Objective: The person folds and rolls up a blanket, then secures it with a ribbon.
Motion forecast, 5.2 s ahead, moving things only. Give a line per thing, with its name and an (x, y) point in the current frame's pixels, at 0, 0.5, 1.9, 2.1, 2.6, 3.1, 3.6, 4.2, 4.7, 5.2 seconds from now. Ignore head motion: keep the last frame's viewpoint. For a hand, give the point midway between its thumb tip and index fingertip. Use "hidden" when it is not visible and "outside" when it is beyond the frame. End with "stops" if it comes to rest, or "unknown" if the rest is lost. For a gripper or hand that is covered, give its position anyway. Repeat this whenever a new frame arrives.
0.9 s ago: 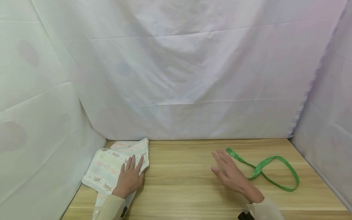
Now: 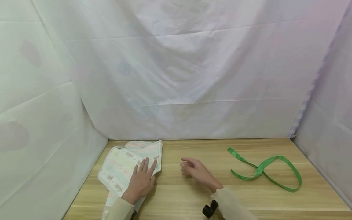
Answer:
pastel striped patterned blanket: (130, 174) (133, 174) (154, 177) (156, 177) (155, 177) (154, 177) (158, 178) (164, 179) (165, 175) (170, 176)
left hand: (154, 168) (160, 171) (125, 157) (124, 157) (125, 158) (126, 159) (138, 154) (171, 160) (190, 171) (166, 162)
right hand: (182, 162) (166, 162) (184, 165) (186, 165) (190, 162) (193, 159) (187, 157) (178, 152) (185, 152) (192, 150)

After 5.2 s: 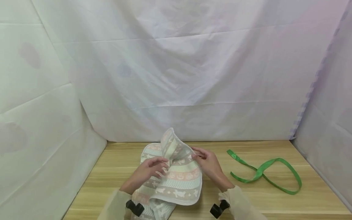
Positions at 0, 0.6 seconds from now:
left hand: (166, 164) (137, 161)
right hand: (192, 153) (210, 156)

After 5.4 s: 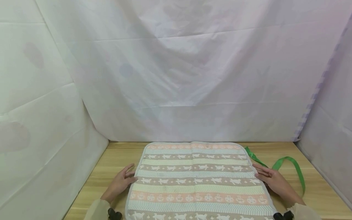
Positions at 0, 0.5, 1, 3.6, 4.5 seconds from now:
left hand: (135, 172) (137, 171) (178, 181) unknown
right hand: (255, 170) (258, 166) (256, 157) (247, 155) (246, 146)

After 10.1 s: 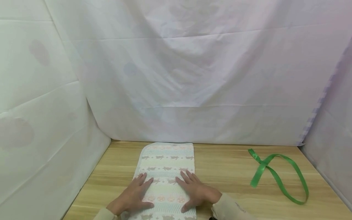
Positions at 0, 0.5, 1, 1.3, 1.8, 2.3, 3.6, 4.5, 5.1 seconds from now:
pastel striped patterned blanket: (164, 183) (172, 183) (185, 184) (193, 184) (197, 184) (197, 184) (196, 183) (197, 181) (197, 180)
left hand: (153, 193) (161, 196) (174, 195) (181, 194) unknown

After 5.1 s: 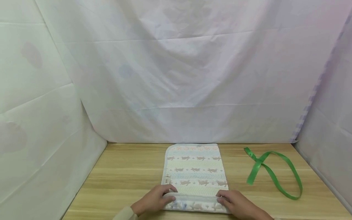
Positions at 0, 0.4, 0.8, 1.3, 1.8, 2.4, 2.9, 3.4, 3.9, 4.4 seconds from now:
left hand: (177, 198) (178, 197) (178, 198) (178, 197) (177, 199) (179, 206) (177, 207) (176, 201) (176, 195) (175, 191)
right hand: (219, 205) (217, 203) (217, 203) (217, 202) (217, 201) (216, 213) (216, 208) (215, 205) (216, 201) (217, 199)

